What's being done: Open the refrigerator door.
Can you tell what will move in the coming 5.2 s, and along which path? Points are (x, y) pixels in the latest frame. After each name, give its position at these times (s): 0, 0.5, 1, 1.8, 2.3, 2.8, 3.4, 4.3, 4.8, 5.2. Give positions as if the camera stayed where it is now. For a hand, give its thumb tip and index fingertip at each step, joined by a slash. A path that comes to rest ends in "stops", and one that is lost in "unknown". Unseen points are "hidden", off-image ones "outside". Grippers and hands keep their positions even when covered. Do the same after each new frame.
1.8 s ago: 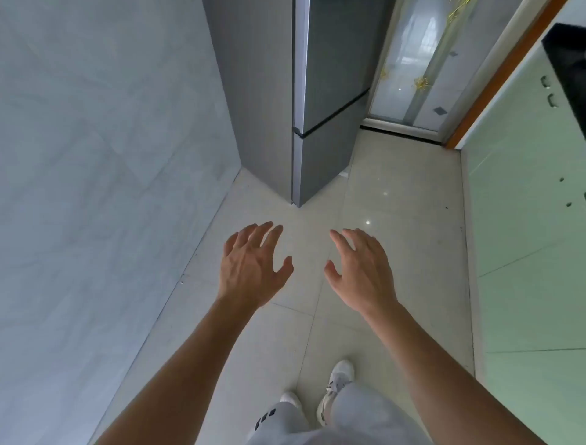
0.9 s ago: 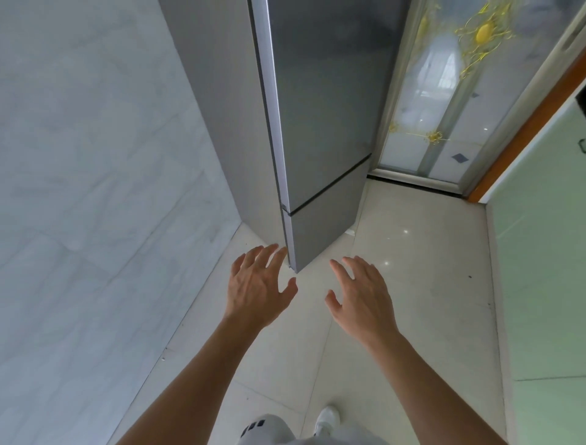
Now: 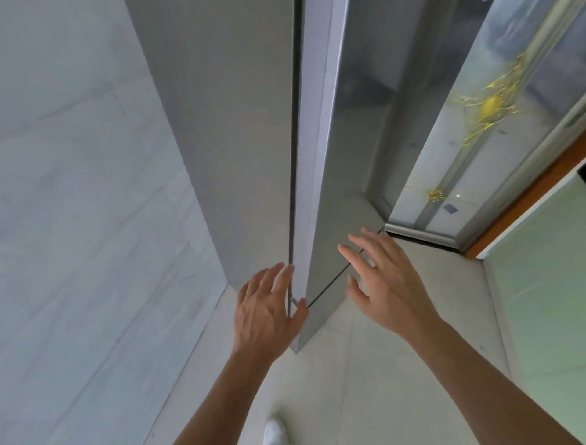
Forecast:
upper refrigerator door: (380, 119) (380, 119) (400, 19) (513, 112) (565, 125) (569, 106) (539, 90) stops
left hand: (303, 299)/(290, 269) (320, 221)/(302, 182) (328, 219)/(315, 186) (370, 197)/(376, 169) (452, 190)/(498, 154) (541, 186)/outside (530, 155)/(562, 120) (583, 189)/outside outside outside
right hand: (354, 275)/(347, 248) (320, 161)/(308, 147) (316, 160)/(326, 158) (455, 205)/(464, 183) (556, 218)/(566, 192) (585, 213)/outside outside outside outside outside

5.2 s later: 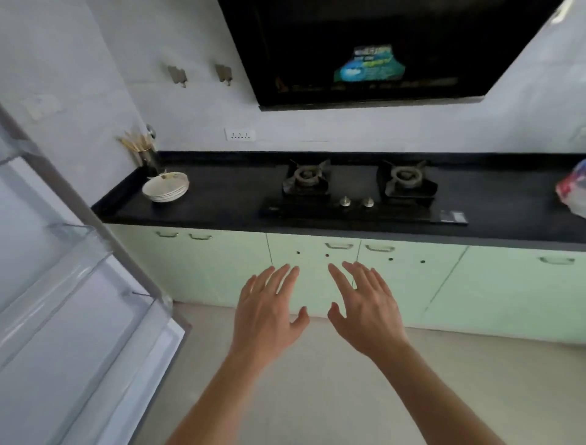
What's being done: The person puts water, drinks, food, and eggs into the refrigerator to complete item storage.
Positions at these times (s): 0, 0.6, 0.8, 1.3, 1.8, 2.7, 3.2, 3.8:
left hand: (304, 308)/(293, 270) (502, 419)/(501, 363) outside/(572, 387) outside outside outside outside outside
right hand: (336, 311)/(337, 271) outside outside outside outside outside outside outside

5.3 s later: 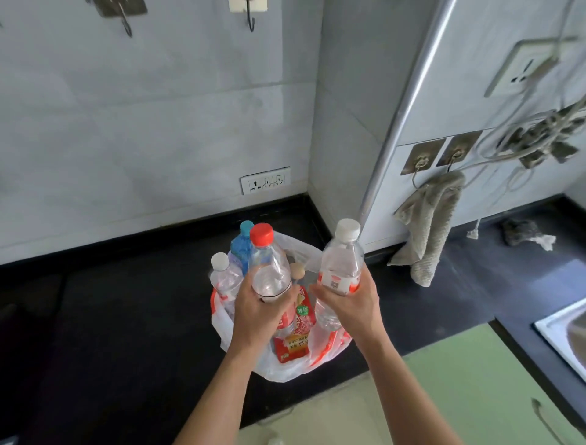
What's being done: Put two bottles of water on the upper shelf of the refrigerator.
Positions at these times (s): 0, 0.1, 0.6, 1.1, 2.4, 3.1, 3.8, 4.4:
red-capped water bottle: (272, 280) (273, 274) (228, 282) (104, 370) hidden hidden hidden hidden
white-capped water bottle with red and white label: (339, 275) (347, 269) (305, 275) (185, 315) hidden hidden hidden hidden
left hand: (297, 290)/(275, 268) (300, 285)/(279, 267) (259, 291)/(230, 265) (152, 352)/(104, 353) unknown
right hand: (309, 288)/(334, 261) (313, 283)/(339, 257) (272, 287)/(300, 261) (158, 358)/(175, 307) unknown

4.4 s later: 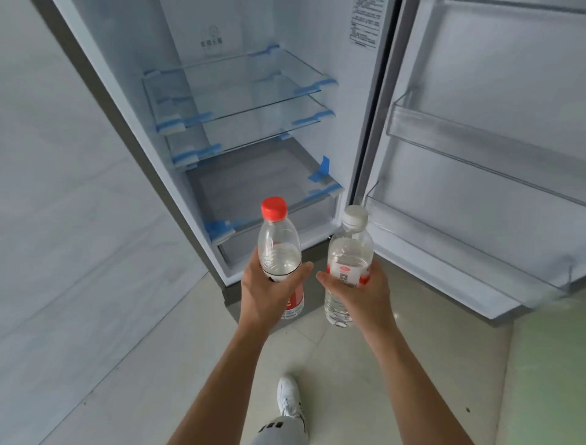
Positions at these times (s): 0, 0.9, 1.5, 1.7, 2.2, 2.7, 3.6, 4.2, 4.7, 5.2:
red-capped water bottle: (280, 259) (253, 133) (199, 49) (192, 40) (189, 42) (191, 51) (178, 27) (179, 16) stops
white-capped water bottle with red and white label: (348, 266) (309, 128) (270, 27) (249, 24) (235, 25) (235, 37) (209, 12) stops
left hand: (308, 264)/(286, 253) (280, 145)/(259, 139) (226, 57)/(207, 51) (218, 47)/(196, 36) (212, 47)/(189, 38) (218, 92)/(192, 81) (205, 67)/(182, 60) (231, 92)/(211, 74) (272, 136)/(258, 114) (316, 164)/(315, 144)
right hand: (319, 280)/(339, 257) (287, 154)/(304, 130) (247, 53)/(263, 33) (228, 47)/(244, 29) (217, 45)/(231, 29) (232, 89)/(251, 78) (212, 58)/(229, 58) (238, 86)/(246, 69) (282, 134)/(287, 116) (322, 172)/(338, 156)

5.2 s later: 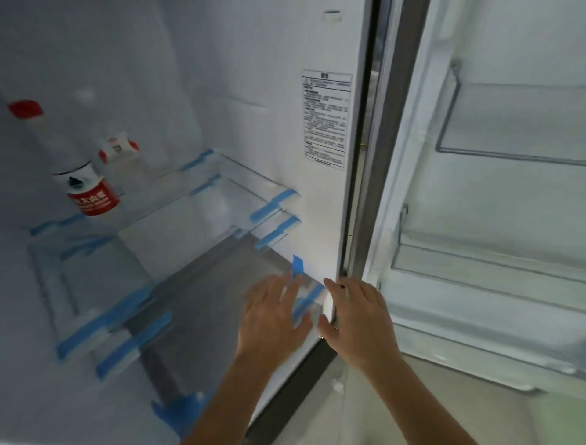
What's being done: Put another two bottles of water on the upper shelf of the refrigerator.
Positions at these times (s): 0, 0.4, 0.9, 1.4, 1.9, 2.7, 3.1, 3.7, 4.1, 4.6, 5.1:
left hand: (308, 312)/(297, 281) (407, 382)/(405, 336) outside unknown
right hand: (319, 319)/(329, 287) (415, 387)/(441, 358) outside unknown

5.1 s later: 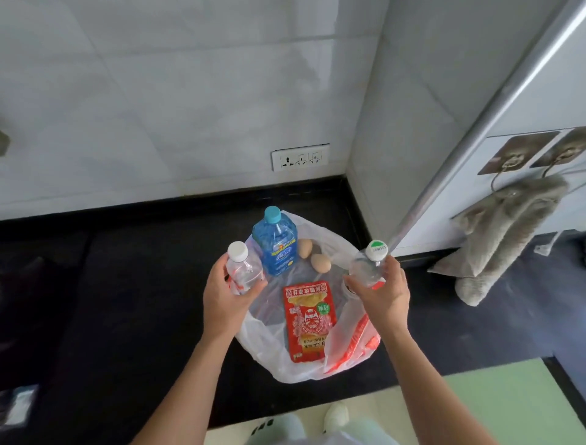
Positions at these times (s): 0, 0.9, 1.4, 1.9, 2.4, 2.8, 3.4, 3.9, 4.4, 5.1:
white-capped water bottle with red and white label: (244, 273) (255, 258) (239, 241) (138, 341) outside hidden hidden hidden hidden hidden
water bottle with green label and green-white cap: (365, 272) (356, 246) (324, 224) (229, 284) outside outside hidden hidden hidden hidden
left hand: (265, 286)/(235, 258) (279, 269)/(254, 244) (271, 253)/(243, 228) (189, 333)/(129, 320) outside unknown
right hand: (344, 277)/(380, 256) (327, 253)/(359, 232) (294, 240)/(319, 218) (196, 323)/(218, 278) outside unknown

